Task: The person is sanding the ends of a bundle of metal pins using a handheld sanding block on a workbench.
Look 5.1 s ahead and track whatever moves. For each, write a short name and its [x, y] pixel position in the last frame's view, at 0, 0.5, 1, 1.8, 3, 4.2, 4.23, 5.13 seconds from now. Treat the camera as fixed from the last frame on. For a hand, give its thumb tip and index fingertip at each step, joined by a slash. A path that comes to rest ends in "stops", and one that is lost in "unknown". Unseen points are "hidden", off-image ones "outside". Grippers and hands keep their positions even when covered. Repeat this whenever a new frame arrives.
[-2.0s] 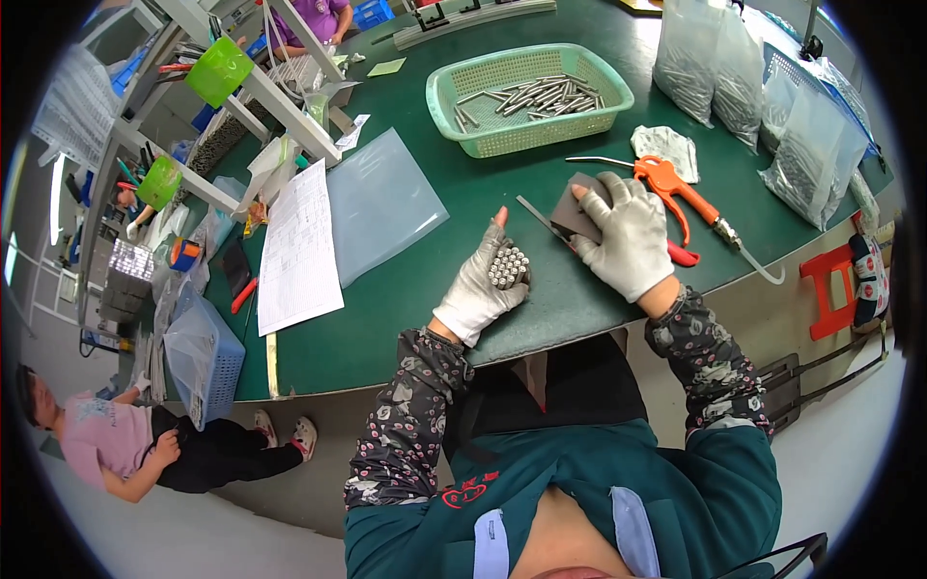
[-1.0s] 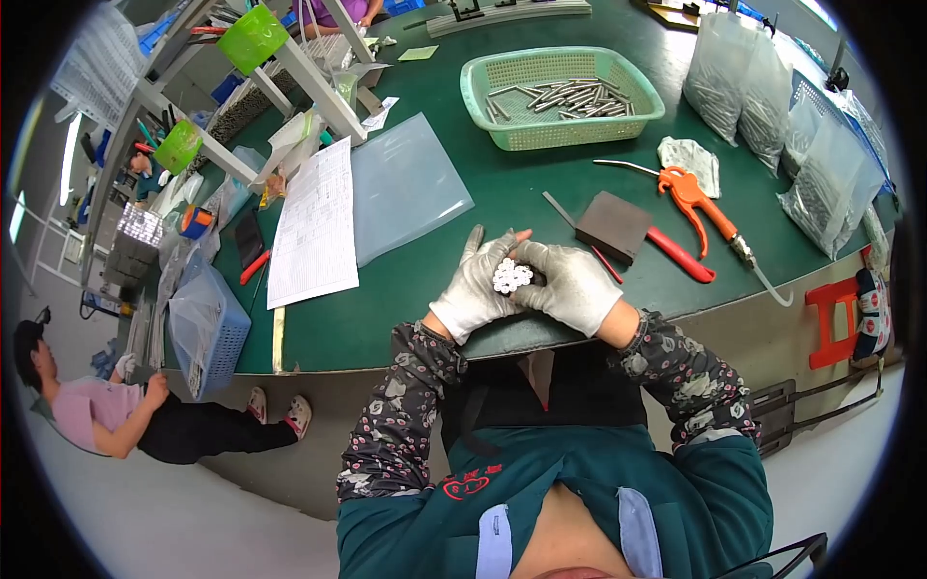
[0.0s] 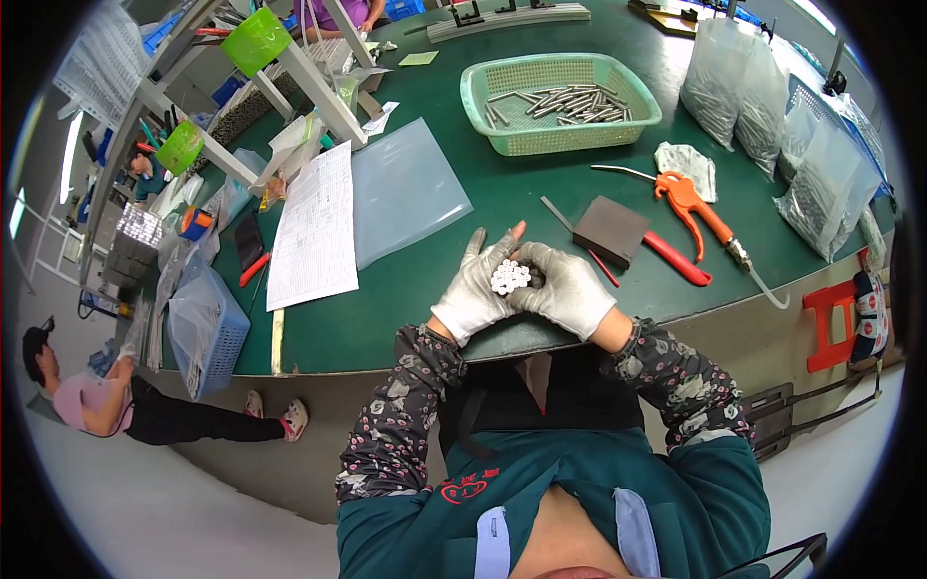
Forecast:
bundle of metal pins: [511, 278] [515, 275] [470, 271] [505, 415] [511, 412] stops
orange air blow gun: [682, 195] [682, 195] [678, 199] [627, 435] [614, 412] [616, 406] [619, 401] [609, 412]
left hand: [539, 311]/[528, 231] [537, 292]/[529, 232] [503, 286]/[489, 254] [521, 424]/[513, 393] stops
right hand: [512, 299]/[517, 260] [514, 297]/[521, 257] [713, 225]/[715, 215] [644, 460]/[631, 442] [635, 416]/[646, 402] stops

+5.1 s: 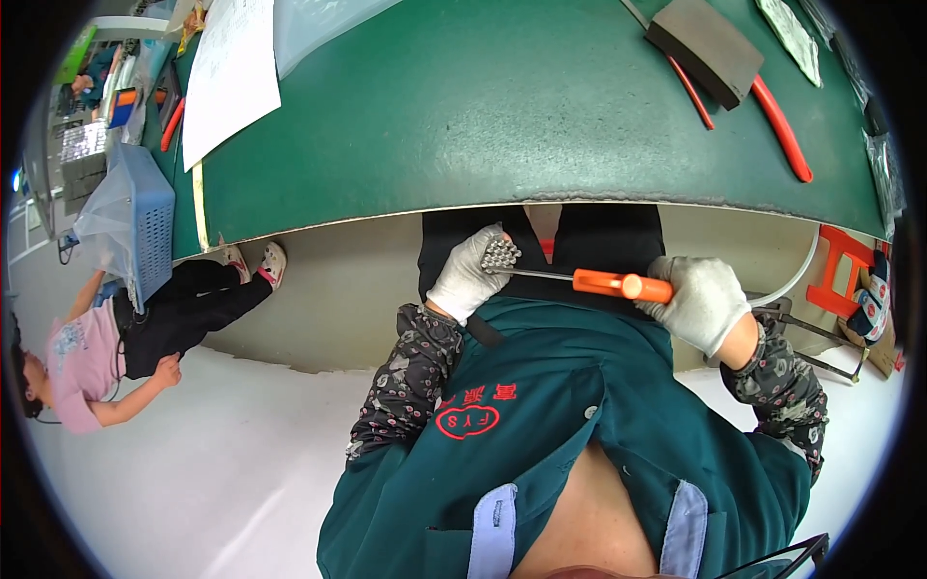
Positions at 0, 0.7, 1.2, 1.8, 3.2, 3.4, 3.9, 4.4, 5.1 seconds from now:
bundle of metal pins: [500, 255] [497, 254] [493, 253] [493, 250] [495, 255] [499, 255] [493, 246] [464, 250] [500, 85]
orange air blow gun: [621, 287] [627, 289] [636, 281] [647, 271] [646, 275] [638, 293] [642, 281] [827, 143] [818, 47]
left hand: [511, 274]/[508, 238] [508, 270]/[506, 235] [506, 267]/[502, 232] [507, 270]/[503, 232] [510, 269]/[504, 234] [511, 271]/[506, 236] [507, 267]/[502, 233] [480, 266]/[474, 241] [542, 132]/[522, 38]
right hand: [648, 300]/[662, 286] [657, 297]/[670, 284] [658, 300]/[672, 286] [666, 296]/[680, 281] [666, 298]/[680, 282] [660, 308]/[676, 293] [662, 295]/[678, 283] [806, 172]/[796, 151] [737, 80]/[747, 40]

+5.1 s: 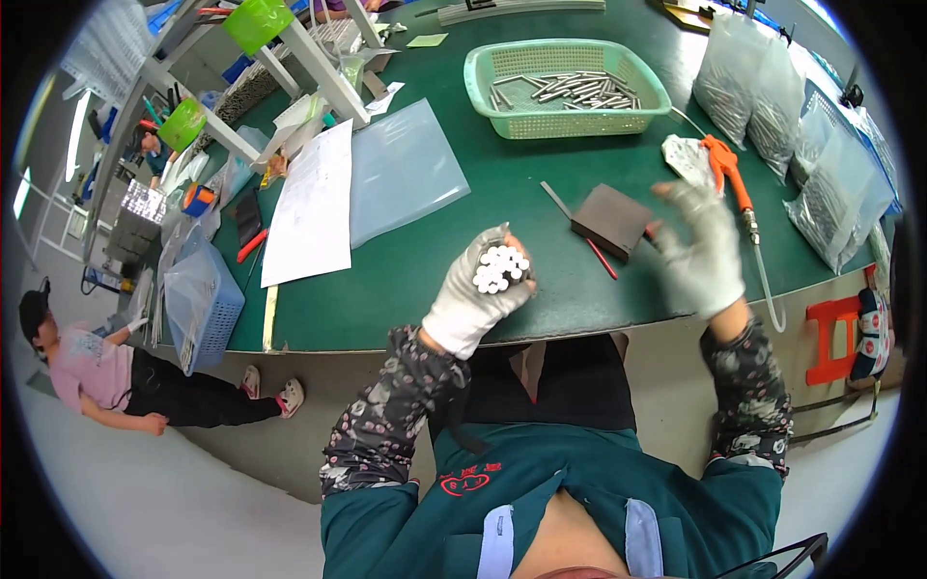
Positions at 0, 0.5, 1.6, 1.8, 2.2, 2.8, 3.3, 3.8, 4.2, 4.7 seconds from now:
dark brown sanding block: [611, 220] [611, 220] [602, 220] [609, 217] [560, 235] [572, 201] [569, 199] [573, 196] [576, 249] [577, 230]
left hand: [528, 300]/[515, 236] [524, 292]/[510, 240] [522, 284]/[513, 244] [524, 283]/[513, 245] [523, 283]/[511, 242] [522, 281]/[511, 240] [520, 282]/[507, 239] [520, 286]/[510, 242] [521, 288]/[510, 243] [512, 288]/[506, 253]
right hand: [663, 227]/[666, 192] [506, 285]/[512, 249] [598, 228]/[611, 188] [612, 239]/[629, 183] [571, 268]/[565, 201] [564, 253]/[559, 193] [557, 254]/[553, 198] [568, 239]/[566, 186] [574, 229]/[592, 239] [577, 240]/[593, 173]

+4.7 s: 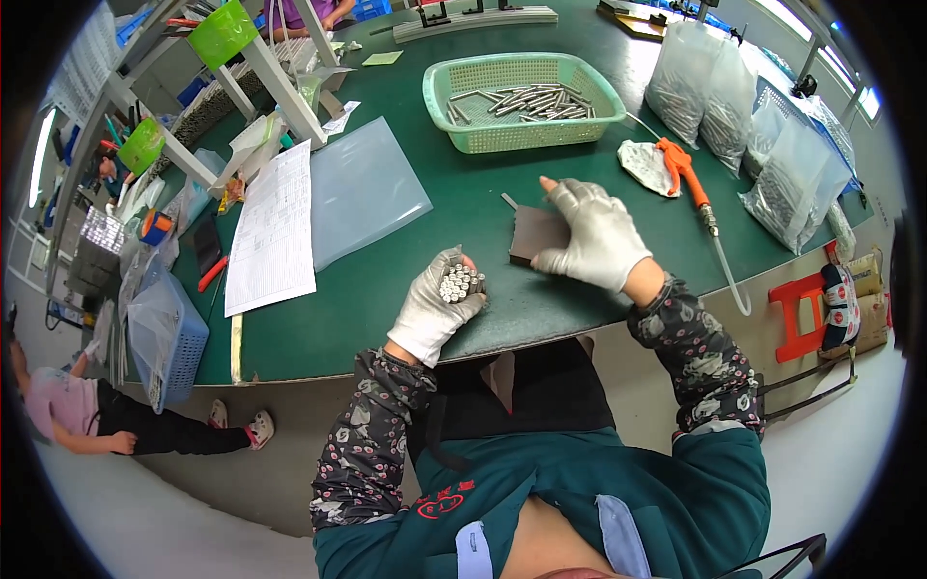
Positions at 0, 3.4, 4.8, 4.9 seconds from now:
dark brown sanding block: [543, 239] [511, 211] [474, 270] [518, 205]
left hand: [479, 301]/[471, 267] [491, 298]/[432, 217] [465, 270]/[482, 240] [490, 302]/[436, 222]
right hand: [541, 248]/[553, 183] [501, 263]/[487, 213] [485, 306]/[462, 259] [512, 242]/[507, 194]

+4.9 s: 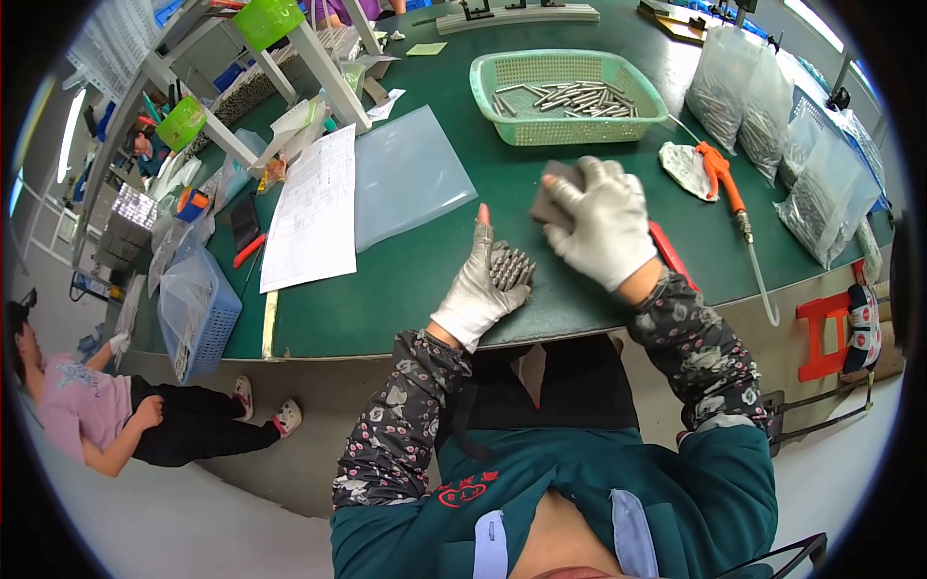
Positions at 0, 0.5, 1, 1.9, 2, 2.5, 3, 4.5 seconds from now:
bundle of metal pins: [508, 268] [508, 271] [493, 284] [484, 285] [486, 281] [481, 256] [479, 262] [506, 248]
dark brown sanding block: [562, 197] [626, 212] [626, 212] [626, 212] [626, 212] [626, 212] [626, 212] [618, 202]
left hand: [527, 293]/[478, 211] [522, 296]/[484, 207] [520, 315]/[481, 228] [510, 311]/[503, 262] [514, 304]/[504, 259] [522, 272]/[511, 241] [498, 264]/[500, 231] [530, 273]/[514, 224]
right hand: [553, 234]/[550, 187] [518, 296]/[512, 250] [498, 302]/[490, 265] [490, 307]/[482, 268] [493, 301]/[483, 263] [495, 277]/[490, 212] [484, 286]/[458, 221] [626, 230]/[632, 175]

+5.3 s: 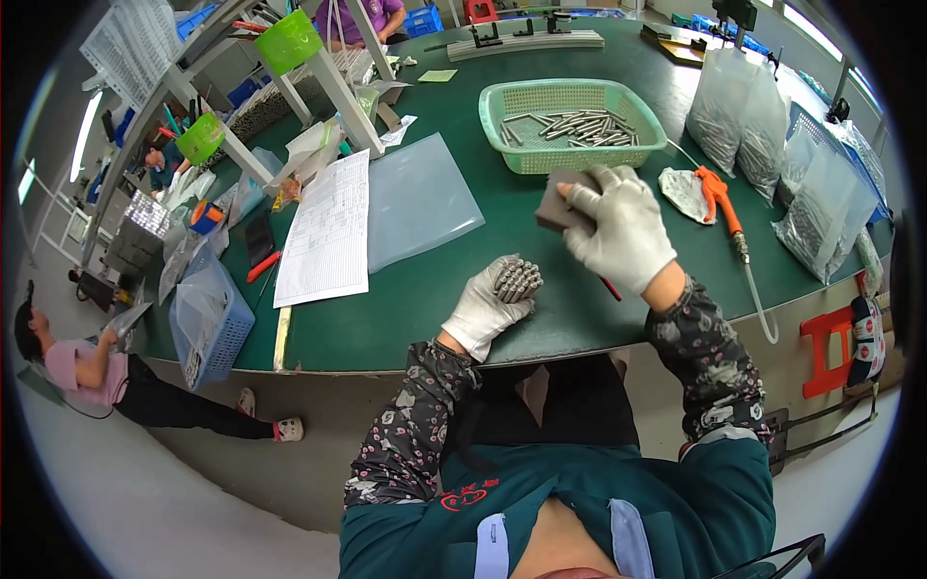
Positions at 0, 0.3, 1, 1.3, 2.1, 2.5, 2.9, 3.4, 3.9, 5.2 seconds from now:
bundle of metal pins: [517, 281] [518, 278] [506, 273] [504, 277] [505, 276] [499, 274] [502, 277] [504, 278] [508, 280] [521, 295]
dark brown sanding block: [569, 203] [551, 226] [638, 224] stops
thin red-handled file: [605, 282] [605, 282] [605, 282] [605, 282] [605, 282] [605, 282] [605, 282] [609, 283] [595, 309] [579, 316]
left hand: [532, 305]/[527, 257] [534, 302]/[526, 257] [531, 292]/[519, 248] [528, 294]/[516, 252] [528, 294]/[517, 254] [517, 284]/[498, 245] [519, 286]/[508, 252] [512, 283]/[507, 253] [514, 282]/[504, 255] [514, 283]/[520, 266]
right hand: [582, 231]/[572, 189] [564, 257]/[550, 215] [511, 294]/[504, 255] [510, 298]/[507, 257] [512, 301]/[505, 255] [512, 299]/[508, 266] [566, 261]/[570, 250] [602, 284]/[599, 277] [564, 333]/[556, 298] [545, 320]/[547, 285]

